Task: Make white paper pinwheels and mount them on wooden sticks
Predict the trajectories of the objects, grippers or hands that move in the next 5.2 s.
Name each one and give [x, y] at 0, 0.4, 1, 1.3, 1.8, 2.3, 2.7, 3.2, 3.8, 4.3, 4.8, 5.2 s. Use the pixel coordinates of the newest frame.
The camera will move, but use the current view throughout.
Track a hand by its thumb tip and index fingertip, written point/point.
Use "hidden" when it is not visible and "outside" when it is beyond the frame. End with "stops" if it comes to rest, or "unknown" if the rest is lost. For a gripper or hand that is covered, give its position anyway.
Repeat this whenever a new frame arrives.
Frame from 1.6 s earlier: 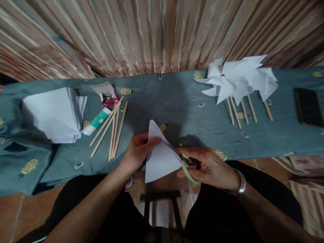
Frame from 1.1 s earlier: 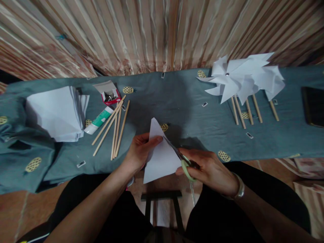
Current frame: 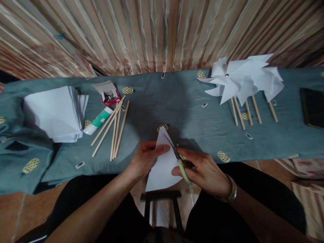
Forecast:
creased white paper square: [164, 165] [164, 166] [163, 166] [162, 161] [161, 145] [162, 145] [165, 143] [168, 131] [171, 128] [159, 137] [161, 150] [167, 153]
green-handled scissors: [178, 156] [177, 155] [176, 153] [188, 140] [208, 121] stops
left hand: [171, 147]/[169, 149] [172, 149]/[170, 151] [173, 150]/[171, 151] [165, 140]/[165, 142] [149, 128]/[153, 128] [150, 126]/[154, 126] [154, 127]/[156, 126] [173, 150]/[148, 114] [168, 145]/[150, 117] [153, 141]/[152, 135] [147, 152]/[138, 129] [149, 171]/[166, 164]
right hand: [171, 168]/[171, 157] [171, 165]/[171, 158] [171, 163]/[171, 161] [185, 150]/[184, 139] [213, 129]/[215, 119] [179, 137]/[173, 136] [180, 134]/[177, 136] [186, 128]/[183, 130] [188, 128]/[182, 128] [184, 147]/[173, 131] [176, 164]/[166, 156] [185, 169]/[173, 161]

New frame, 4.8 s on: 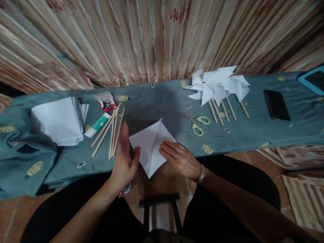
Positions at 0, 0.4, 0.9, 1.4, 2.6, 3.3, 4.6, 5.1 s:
creased white paper square: [153, 146] [159, 149] [162, 146] [161, 144] [159, 141] [160, 141] [162, 142] [163, 142]
left hand: [141, 148]/[133, 128] [144, 165]/[158, 158] [151, 159]/[157, 157] [154, 154]/[155, 143] [166, 164]/[167, 146] stops
right hand: [167, 158]/[158, 151] [175, 161]/[164, 155] [177, 150]/[168, 146] [169, 144]/[166, 142] [170, 137]/[169, 133] [170, 136]/[169, 134] [171, 152]/[173, 136] [178, 146]/[179, 135]

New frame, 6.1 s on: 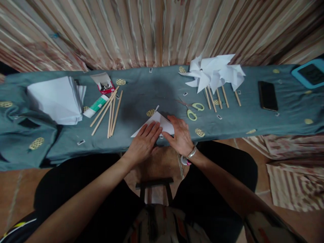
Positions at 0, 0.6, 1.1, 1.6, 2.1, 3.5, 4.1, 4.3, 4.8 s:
creased white paper square: [158, 125] [157, 126] [157, 126] [157, 126] [157, 126] [161, 124] [156, 120] [153, 115] [155, 124]
thin white paper strip: [156, 109] [156, 109] [156, 109] [156, 109] [156, 109] [174, 108] [175, 112] [177, 115] [177, 115]
left hand: [157, 146]/[161, 129] [136, 148]/[138, 132] [144, 151]/[148, 135] [139, 151]/[143, 136] [137, 152]/[143, 136] [149, 123]/[152, 113] [145, 125]/[147, 124] [144, 122]/[147, 123] [150, 136]/[151, 129]
right hand: [164, 130]/[168, 117] [183, 131]/[183, 120] [167, 136]/[161, 127] [165, 145]/[157, 136] [177, 148]/[167, 137] [179, 114]/[177, 109] [182, 116]/[179, 113] [185, 111]/[182, 106] [167, 132]/[159, 129]

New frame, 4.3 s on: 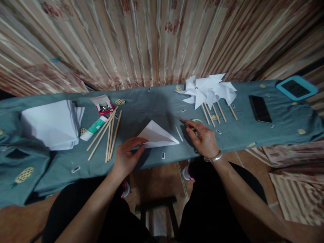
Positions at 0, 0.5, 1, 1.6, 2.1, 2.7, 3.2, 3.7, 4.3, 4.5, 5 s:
creased white paper square: [154, 136] [157, 144] [157, 145] [154, 141] [146, 127] [129, 107] [143, 113] [115, 105] [130, 107] [131, 107] [135, 109]
green-handled scissors: [188, 122] [188, 122] [188, 122] [188, 122] [188, 125] [187, 121] [164, 141] [171, 147] [168, 146] stops
left hand: [146, 144]/[148, 144] [153, 160]/[153, 150] [151, 156]/[152, 149] [143, 146]/[136, 127] [134, 134]/[130, 121] [124, 119]/[121, 117] [132, 122]/[130, 118] [113, 118]/[108, 117] [126, 122]/[122, 119] [127, 122]/[122, 119] [128, 123]/[125, 120]
right hand: [186, 130]/[183, 124] [170, 152]/[161, 149] [164, 161]/[155, 156] [156, 170]/[155, 149] [192, 130]/[190, 122] [192, 129]/[187, 124] [167, 148]/[162, 143] [173, 154]/[162, 148] [168, 157]/[160, 149] stops

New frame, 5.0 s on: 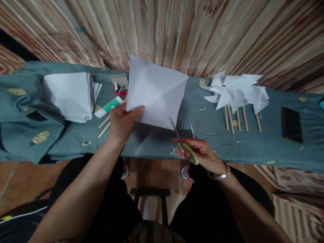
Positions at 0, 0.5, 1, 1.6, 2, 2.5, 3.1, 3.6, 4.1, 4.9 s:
creased white paper square: [156, 93] [155, 93] [155, 94] [156, 96] [159, 100] [160, 100] [162, 103] [164, 105] [166, 107] [166, 107]
left hand: [145, 107]/[142, 103] [145, 108]/[142, 104] [144, 107]/[142, 103] [144, 108]/[142, 104] [147, 110]/[144, 107] [148, 112]/[146, 108] [150, 113]/[148, 109] [152, 114]/[150, 111] stops

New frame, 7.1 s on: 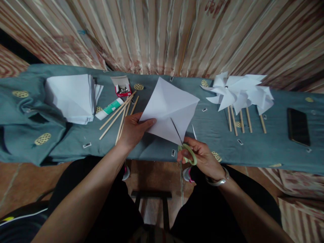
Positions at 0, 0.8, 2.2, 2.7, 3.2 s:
creased white paper square: [169, 111] [168, 109] [188, 102] [148, 95] [131, 90]
green-handled scissors: [182, 143] [183, 147] [221, 105] [185, 113] [167, 137]
left hand: [157, 120]/[155, 118] [155, 118]/[153, 116] [167, 113]/[177, 113] [159, 110]/[151, 102] [145, 106]/[135, 94]
right hand: [180, 150]/[177, 147] [179, 153]/[174, 146] [203, 114]/[208, 106] [173, 120]/[174, 114] [160, 148]/[160, 145]

